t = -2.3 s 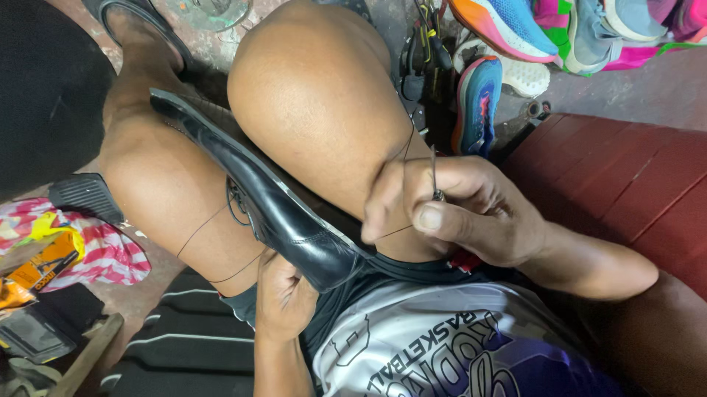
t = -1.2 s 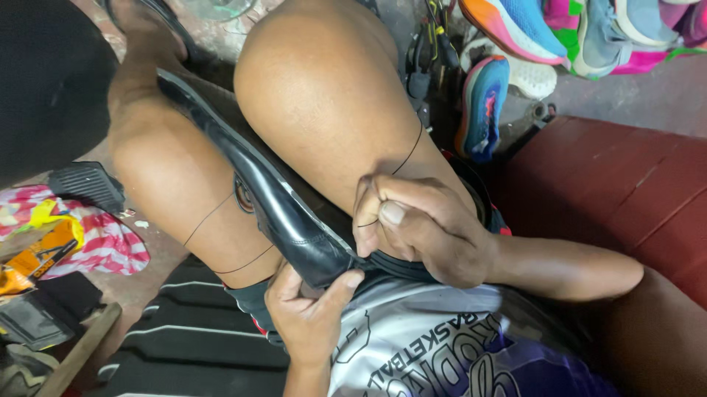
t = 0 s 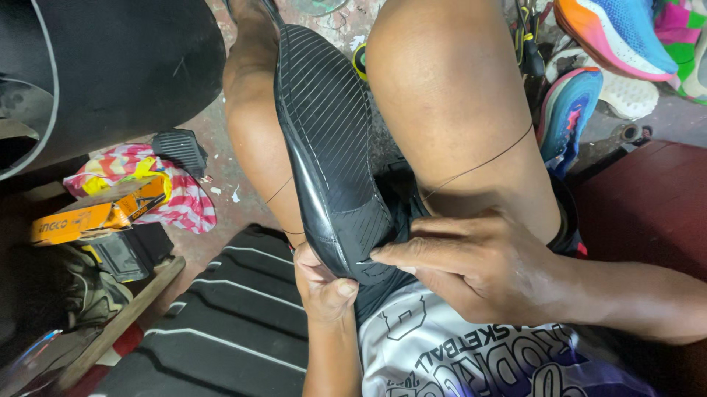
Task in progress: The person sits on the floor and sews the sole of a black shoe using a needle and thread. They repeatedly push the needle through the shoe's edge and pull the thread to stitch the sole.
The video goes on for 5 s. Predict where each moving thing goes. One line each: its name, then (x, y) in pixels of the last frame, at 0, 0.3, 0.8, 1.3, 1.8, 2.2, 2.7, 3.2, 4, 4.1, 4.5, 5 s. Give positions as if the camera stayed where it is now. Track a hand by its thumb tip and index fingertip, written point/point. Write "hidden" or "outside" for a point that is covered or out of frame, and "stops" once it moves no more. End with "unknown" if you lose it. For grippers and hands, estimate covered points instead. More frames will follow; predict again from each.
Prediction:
black leather shoe: (331, 160) (333, 157) (331, 165) (324, 163) (320, 159) (320, 153) (316, 153) (313, 149) (317, 145) (318, 142) (316, 144) (330, 150)
stitching awl needle: (371, 260) (380, 256) (418, 231) (421, 225) (420, 229) (421, 233) (416, 236) (412, 235) (409, 230) (409, 230) (412, 227) (416, 224)
left hand: (352, 286)/(352, 247) (364, 281)/(360, 251) (362, 256)/(379, 238) (379, 240)/(388, 224) (383, 246)/(388, 232) (369, 253)/(385, 242) (364, 257)/(376, 247) (365, 255)/(382, 245) (366, 255)/(379, 247) (364, 254)/(380, 246) (372, 252)/(379, 247) (386, 229)/(377, 219)
right hand: (413, 267)/(384, 247) (437, 273)/(395, 248) (473, 246)/(421, 220) (464, 238)/(424, 218) (449, 243)/(423, 229) (475, 248)/(434, 227) (458, 262)/(429, 229) (440, 241)/(434, 245) (434, 249)/(421, 228) (436, 241)/(426, 228) (432, 247)/(425, 231) (439, 233)/(433, 224)

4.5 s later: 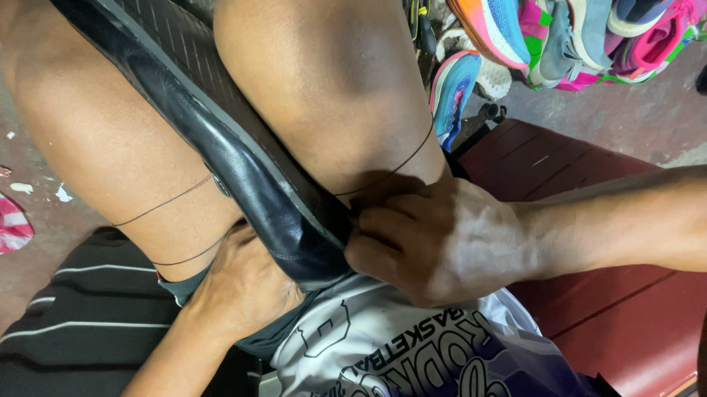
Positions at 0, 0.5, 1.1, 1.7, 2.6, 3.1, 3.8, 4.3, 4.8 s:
black leather shoe: (221, 132) (245, 143) (308, 132) (293, 142) (264, 166) (257, 160) (248, 163) (246, 169) (241, 167)
stitching awl needle: (357, 236) (360, 231) hidden hidden (366, 218) (368, 220) (363, 219) (367, 227) (362, 231)
black thread: (400, 168) (400, 168) (341, 268) (366, 217) (404, 138) (421, 134) (428, 117) (430, 129) (425, 138)
left hand: (304, 260)/(313, 254) (324, 238)/(312, 227) (274, 328)/(268, 304) (271, 279)/(272, 257) (314, 228)/(313, 227) (324, 232)/(318, 226) (317, 226)/(312, 223) (324, 238)/(307, 229) (303, 235)/(299, 227)
right hand: (382, 258)/(375, 242) (385, 238)/(380, 230) (489, 138)/(448, 132) (467, 139)/(448, 138) (388, 228)/(376, 215) (380, 235)/(397, 210) (418, 221)/(367, 209) (425, 223)/(372, 215) (404, 228)/(370, 220)

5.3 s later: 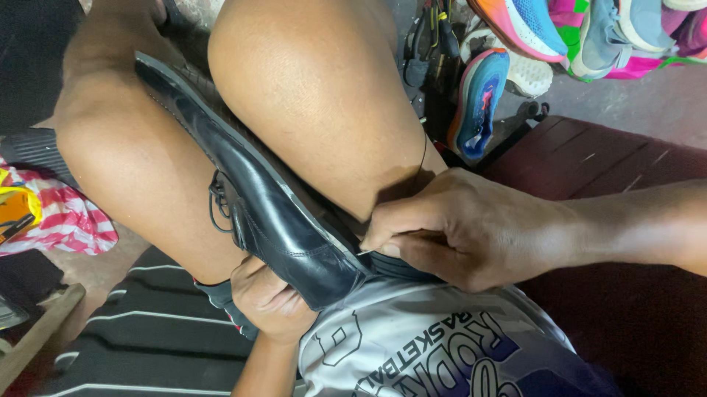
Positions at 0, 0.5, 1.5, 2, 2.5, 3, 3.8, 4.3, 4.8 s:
black leather shoe: (260, 193) (255, 189) (244, 184) (229, 184) (255, 184) (261, 173) (271, 183) (292, 201) (294, 200)
stitching awl needle: (367, 251) (364, 250) (353, 248) (337, 253) (361, 254) (366, 247) (371, 242) (374, 252) (378, 256)
left hand: (323, 260)/(313, 247) (329, 259)/(314, 248) (319, 252)/(305, 242) (316, 251)/(307, 245) (317, 246)/(321, 239) (325, 239)/(328, 239) (333, 249)/(333, 231) (339, 256)/(337, 227) (350, 251)/(347, 231)
right hand: (403, 253)/(380, 254) (400, 254)/(380, 252) (367, 243)/(386, 248) (361, 253)/(357, 245) (381, 257)/(379, 253) (383, 251)/(384, 250) (386, 247)/(385, 246) (389, 254)/(401, 254) (394, 259)/(388, 253)

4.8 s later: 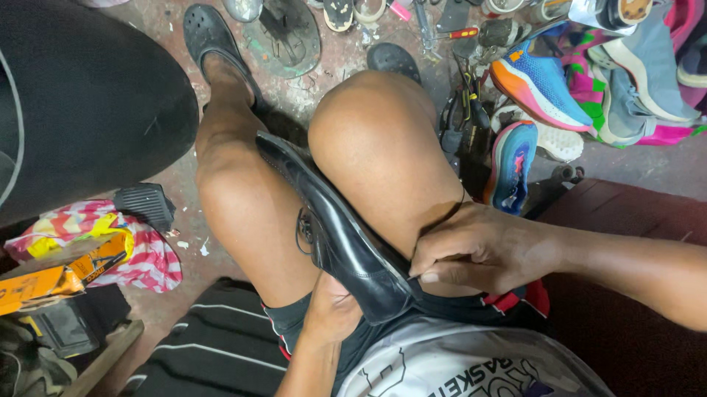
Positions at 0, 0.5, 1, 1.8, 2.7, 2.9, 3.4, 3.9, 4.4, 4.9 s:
black leather shoe: (340, 232) (341, 227) (342, 226) (346, 221) (343, 212) (333, 221) (328, 215) (319, 207) (323, 214) (310, 218)
stitching awl needle: (414, 278) (409, 283) (409, 284) (445, 247) (419, 256) (413, 259) (410, 257) (401, 261) (404, 267) (426, 260)
black thread: (461, 198) (467, 204) (469, 203) hidden (466, 181) (458, 186) (454, 189) (453, 190) (448, 194) (402, 270)
left hand: (386, 280)/(385, 261) (377, 287)/(376, 251) (382, 287)/(378, 255) (291, 306)/(286, 294) (297, 339)/(311, 338) (335, 288)/(348, 287) (358, 278)/(360, 283) (362, 272)/(363, 279) (370, 287)/(368, 282) (305, 301)/(305, 284)
right hand: (428, 281)/(423, 276) (422, 281)/(435, 280) (423, 289)/(439, 294) (455, 246)/(458, 247) (434, 258)/(434, 254) (428, 262)/(425, 260) (429, 263)/(420, 257) (429, 269)/(412, 257) (411, 281)/(441, 257) (435, 268)/(465, 243)

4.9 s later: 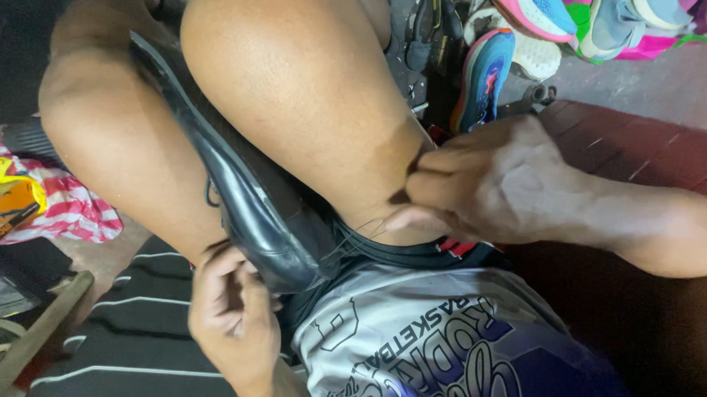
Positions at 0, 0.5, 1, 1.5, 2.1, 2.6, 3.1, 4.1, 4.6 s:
black leather shoe: (243, 176) (226, 154) (226, 154) (226, 154) (226, 154) (226, 154) (226, 154) (252, 170) (258, 152)
stitching awl needle: (387, 221) (363, 238) (391, 265) (347, 227) hidden hidden (390, 227) (356, 230) (376, 230)
black thread: (359, 234) (354, 238) (343, 290) (303, 239) (337, 214) (367, 188) (385, 161) (391, 155) (409, 158)
left hand: (253, 270)/(251, 252) (348, 255)/(333, 253) (273, 289)/(255, 251) (287, 272)/(272, 235) (364, 278)/(272, 223) (359, 277)/(252, 214) (250, 270)/(236, 262) (274, 249)/(273, 243) (228, 278)/(200, 309)
right hand: (395, 231)/(432, 198) (374, 248)/(392, 208) (382, 291)/(388, 281) (369, 243)/(362, 246) (412, 146)/(410, 130) (478, 112)/(448, 93) (377, 262)/(326, 213) (330, 281)/(314, 200) (330, 274)/(325, 207)

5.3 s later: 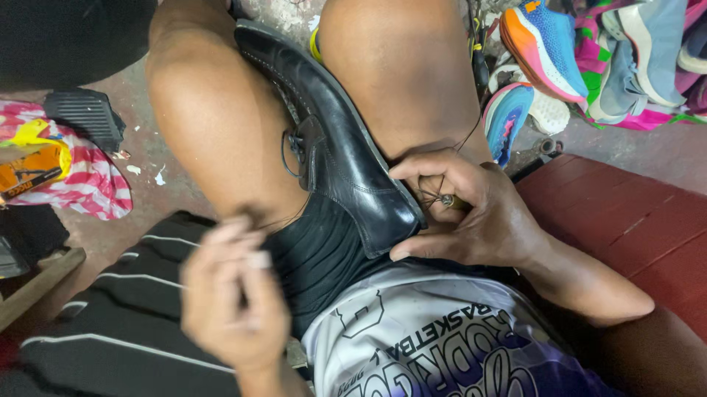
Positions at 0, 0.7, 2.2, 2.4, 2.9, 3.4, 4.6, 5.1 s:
black leather shoe: (337, 143) (314, 151) (317, 161) (315, 164) (305, 159) (297, 154) (318, 166) (346, 222)
stitching awl needle: (445, 201) hidden (418, 198) (420, 183) (413, 152) hidden (381, 251) (402, 266)
black thread: (431, 193) (431, 154) (452, 156) (451, 156) (448, 128) hidden (443, 167) (443, 167)
left hand: (257, 249)/(255, 234) (361, 227)/(339, 236) (364, 246)/(356, 244) (360, 244)/(355, 236) (332, 237)/(329, 216) (313, 286)/(310, 213) (370, 286)/(357, 251) (345, 300)/(358, 279)
right hand: (399, 252)/(397, 174) (440, 259)/(405, 157) (400, 209)/(421, 228) (404, 191)/(422, 216) (424, 174)/(403, 201) (455, 225)/(428, 207) (431, 258)/(390, 242) (436, 261)/(404, 265)

